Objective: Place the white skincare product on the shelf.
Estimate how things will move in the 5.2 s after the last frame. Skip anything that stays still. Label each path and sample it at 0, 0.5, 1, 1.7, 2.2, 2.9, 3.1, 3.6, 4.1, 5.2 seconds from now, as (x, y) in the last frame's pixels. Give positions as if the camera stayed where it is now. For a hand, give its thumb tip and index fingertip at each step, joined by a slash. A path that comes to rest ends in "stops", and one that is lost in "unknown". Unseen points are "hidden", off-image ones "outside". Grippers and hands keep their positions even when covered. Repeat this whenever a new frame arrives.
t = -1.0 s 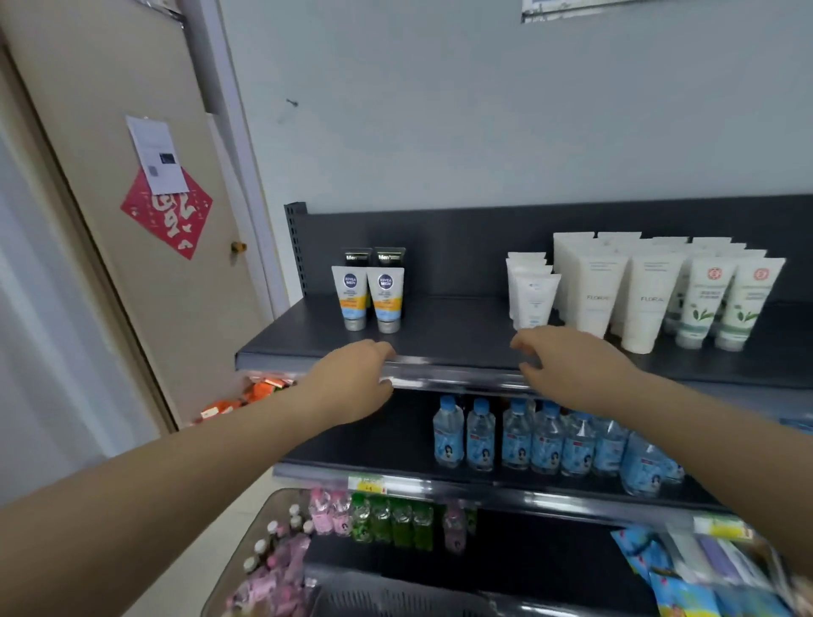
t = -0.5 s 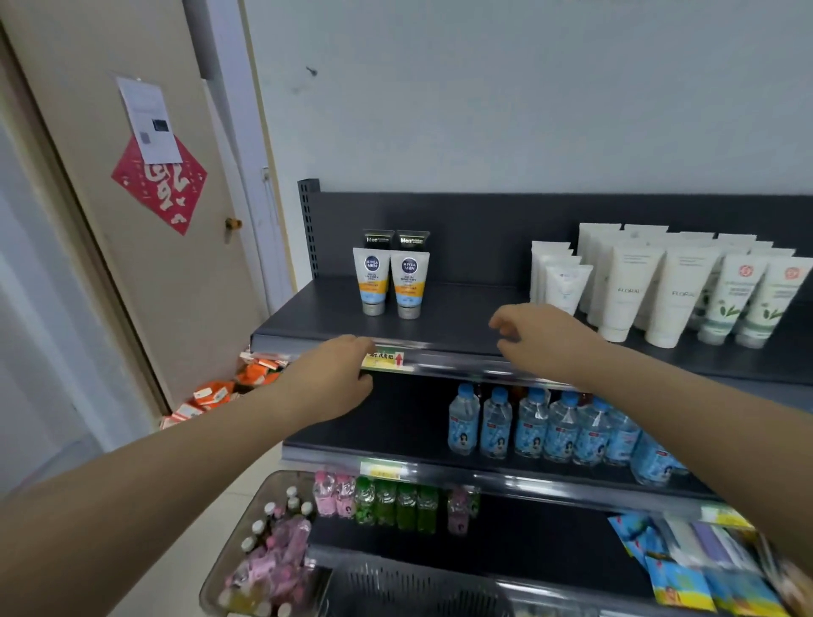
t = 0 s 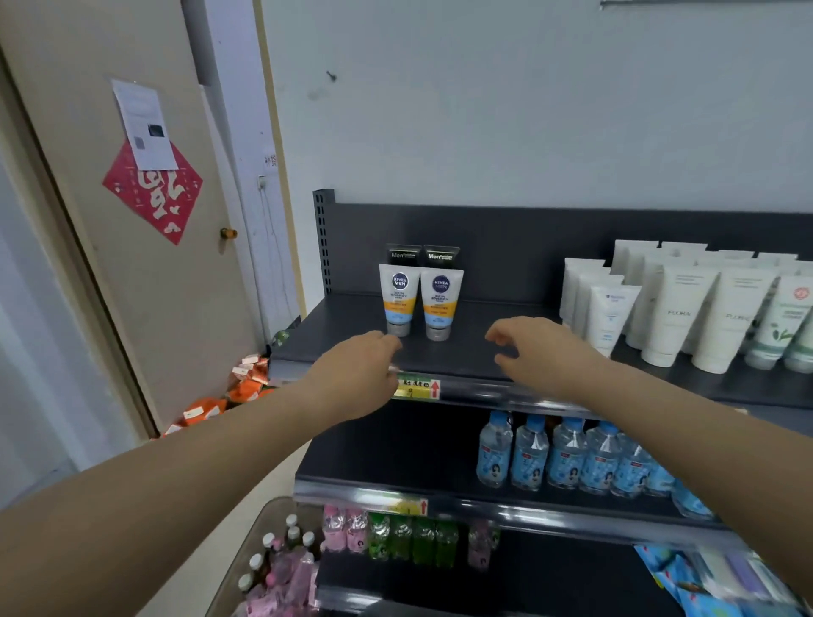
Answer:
left hand: (394, 366)/(398, 343) (351, 321)/(361, 308) (368, 261)/(384, 253) (396, 238)/(409, 234) (398, 246)/(405, 248) (399, 248)/(406, 250) (399, 249)/(406, 249) (412, 264)/(419, 259) (402, 281)/(406, 277) (400, 282)/(405, 277)
right hand: (496, 352)/(485, 332) (439, 311)/(436, 298) (453, 262)/(447, 258) (445, 247)/(439, 240) (448, 252)/(442, 255) (446, 253)/(442, 254) (446, 254)/(442, 254) (426, 254)/(430, 259) (442, 289)/(441, 285) (447, 288)/(444, 284)

